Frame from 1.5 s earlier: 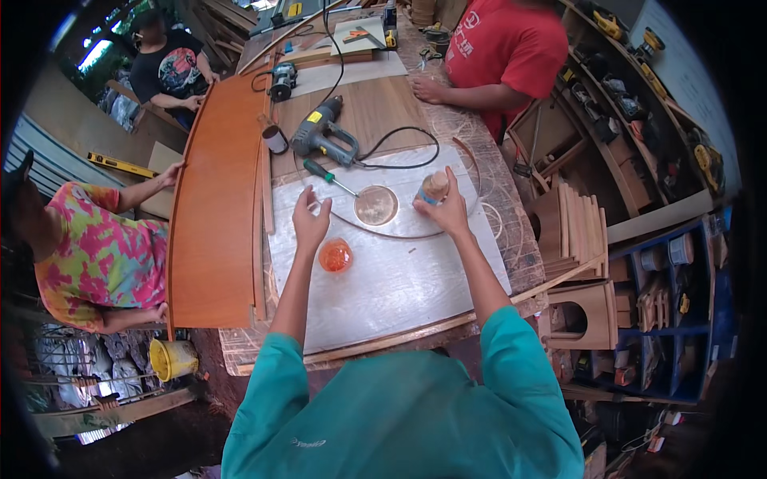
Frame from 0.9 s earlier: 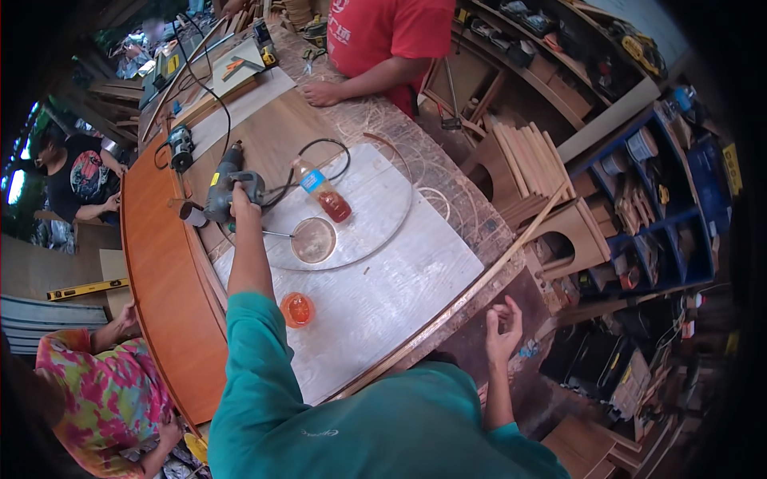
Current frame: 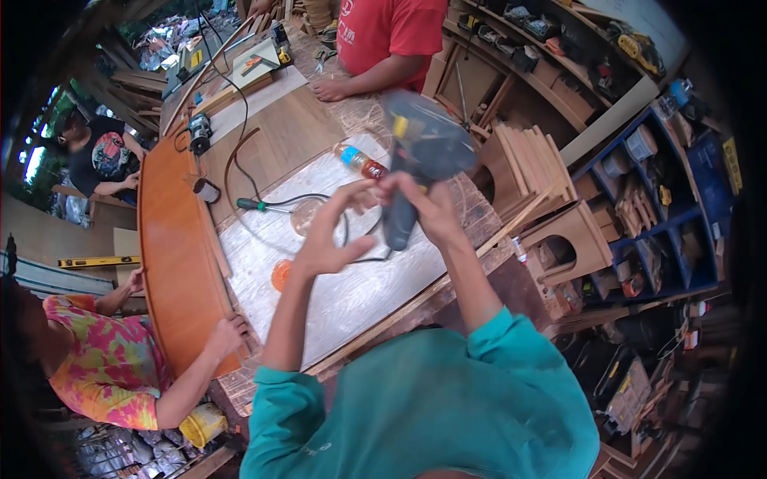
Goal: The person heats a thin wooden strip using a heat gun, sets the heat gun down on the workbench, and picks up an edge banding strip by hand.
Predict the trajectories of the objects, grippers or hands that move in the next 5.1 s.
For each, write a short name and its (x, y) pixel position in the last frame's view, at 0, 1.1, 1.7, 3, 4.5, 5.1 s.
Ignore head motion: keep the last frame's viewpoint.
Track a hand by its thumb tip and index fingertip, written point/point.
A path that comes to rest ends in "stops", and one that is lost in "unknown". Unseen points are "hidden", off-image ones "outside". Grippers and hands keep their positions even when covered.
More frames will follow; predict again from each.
grey and yellow heat gun: (424, 150) (569, 278) (597, 292) (604, 164) (598, 156) (597, 155)
plastic bottle of amber liquid with blue label: (361, 162) (346, 148) (362, 145) stops
left hand: (375, 236)/(371, 182) (358, 151)/(322, 129) (406, 223)/(405, 190) (355, 284)/(341, 250) (394, 280)/(386, 244) (404, 285)/(390, 246)
right hand: (400, 173)/(391, 183) (559, 309)/(553, 293) (597, 332)/(621, 298) (607, 173)/(625, 146) (602, 166)/(615, 135) unknown

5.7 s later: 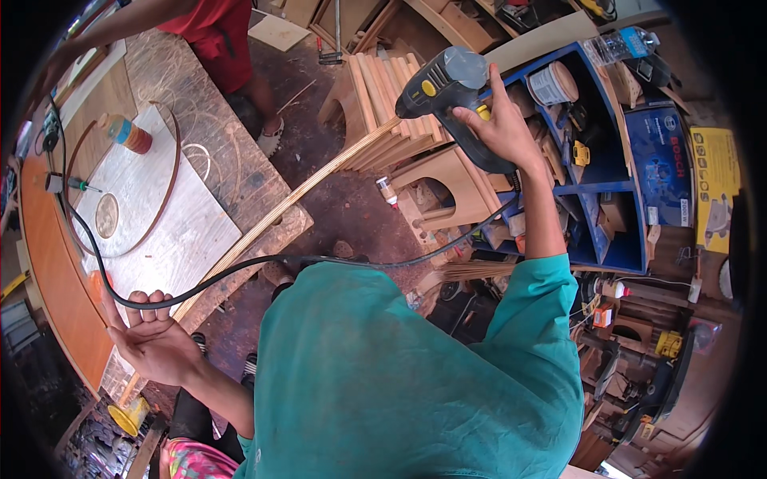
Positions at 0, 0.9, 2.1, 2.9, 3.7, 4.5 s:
grey and yellow heat gun: (448, 91) (440, 98) (435, 96) (416, 109) (407, 113) (371, 137)
left hand: (110, 329)/(107, 281) (108, 339)/(102, 293) (92, 358)/(82, 315) (93, 363)/(80, 322) (95, 370)/(82, 328) (95, 374)/(82, 335)
right hand: (456, 108)/(495, 67) (452, 114)/(488, 70) (444, 113)/(481, 66) (430, 132)/(469, 75) (421, 137)/(458, 74) (394, 165)/(422, 82)

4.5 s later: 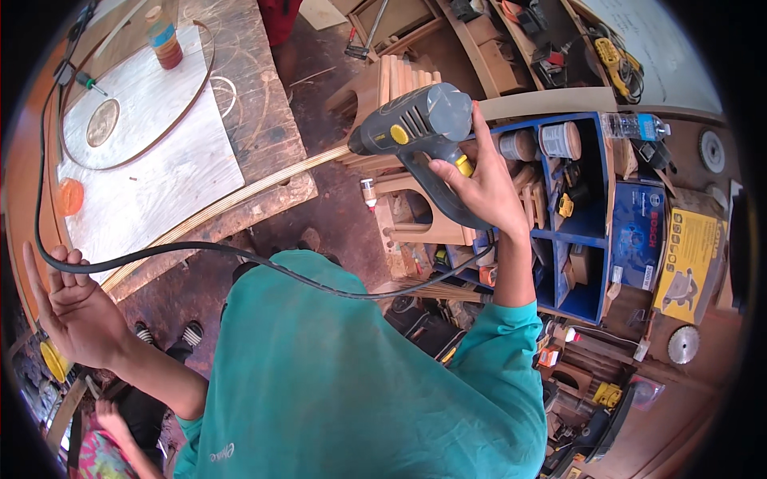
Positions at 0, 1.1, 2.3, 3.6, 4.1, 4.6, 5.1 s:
grey and yellow heat gun: (419, 129) (383, 139) (344, 150) (281, 167) (257, 187) (227, 207) (204, 219)
left hand: (41, 294)/(38, 242) (38, 300)/(36, 249) (29, 311)/(25, 259) unknown
right hand: (434, 160)/(478, 101) (400, 173)/(440, 96) (365, 187)/(402, 96) (308, 203)/(335, 97) (283, 227)/(309, 116) (248, 251)/(275, 135) (228, 258)/(246, 144)

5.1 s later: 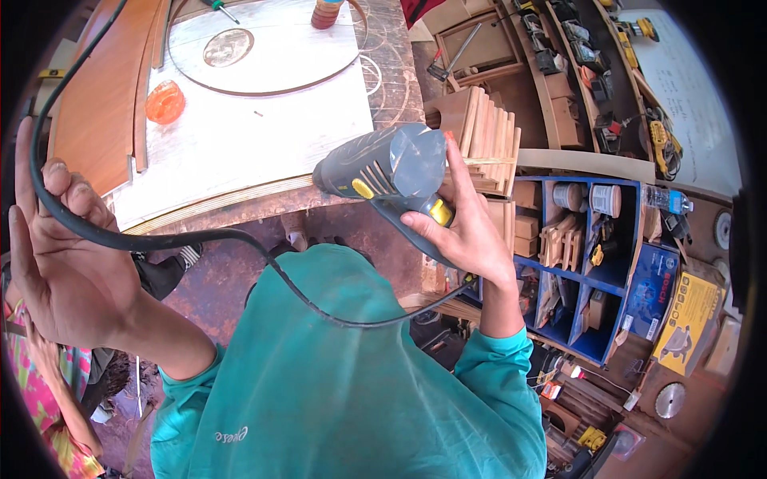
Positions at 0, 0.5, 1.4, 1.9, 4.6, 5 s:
grey and yellow heat gun: (388, 174) (385, 175) (379, 175) (376, 180) (138, 220) (130, 219)
right hand: (403, 215)/(451, 130) (399, 217)/(452, 131) (390, 218)/(452, 131) (385, 223)/(452, 137) (165, 251)/(148, 142) (155, 247)/(137, 140)

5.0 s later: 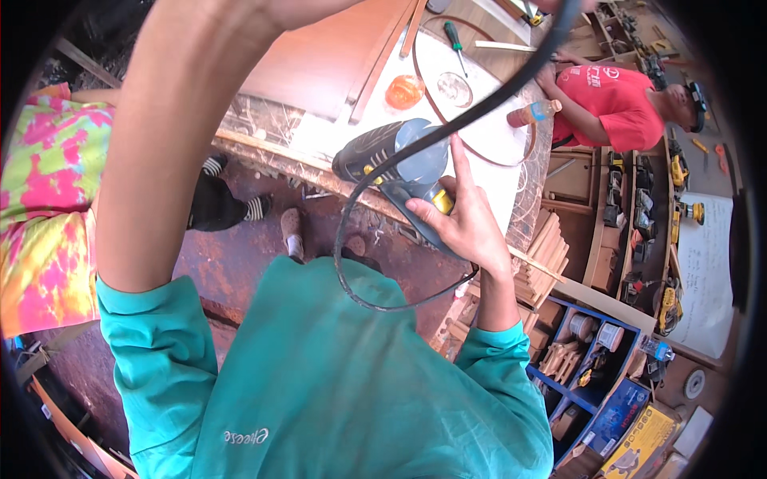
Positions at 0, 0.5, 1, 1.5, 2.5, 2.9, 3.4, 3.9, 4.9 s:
grey and yellow heat gun: (398, 162) (379, 143) (353, 124) (303, 110) (233, 97) (215, 92) (198, 88) (191, 90) (222, 92)
right hand: (411, 201)/(460, 127) (397, 181)/(439, 106) (367, 160)/(401, 85) (319, 144)/(347, 69) (250, 118)/(274, 42) (231, 110)/(251, 35) (210, 107)/(226, 30) (204, 109)/(216, 33) (244, 116)/(256, 36)

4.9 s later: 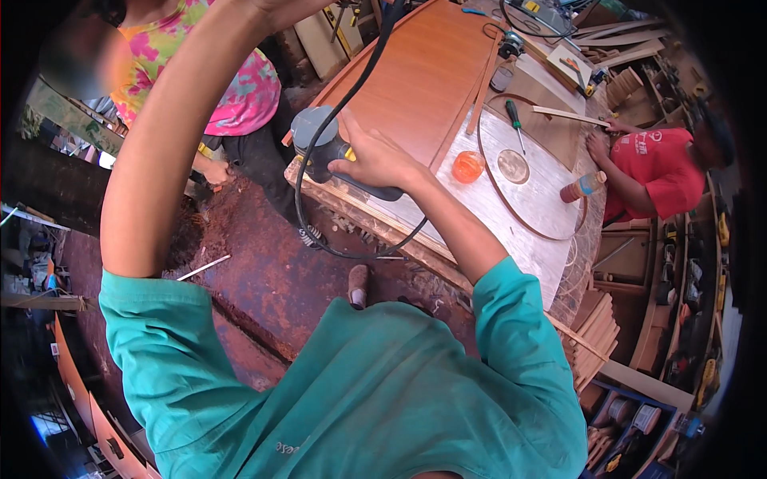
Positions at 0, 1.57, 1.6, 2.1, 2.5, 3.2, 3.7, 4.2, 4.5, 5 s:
grey and yellow heat gun: (320, 144) (319, 149) (322, 142) (352, 172) (311, 165) (300, 151) (298, 151) (298, 149) (302, 146) (316, 151)
right hand: (335, 166)/(349, 105) (328, 164)/(348, 103) (329, 169)/(351, 107) (342, 207)/(405, 161) (297, 193)/(363, 161) (282, 177)/(342, 141) (283, 178)/(338, 140) (281, 175)/(338, 141) (287, 178)/(346, 147) (300, 184)/(357, 151)

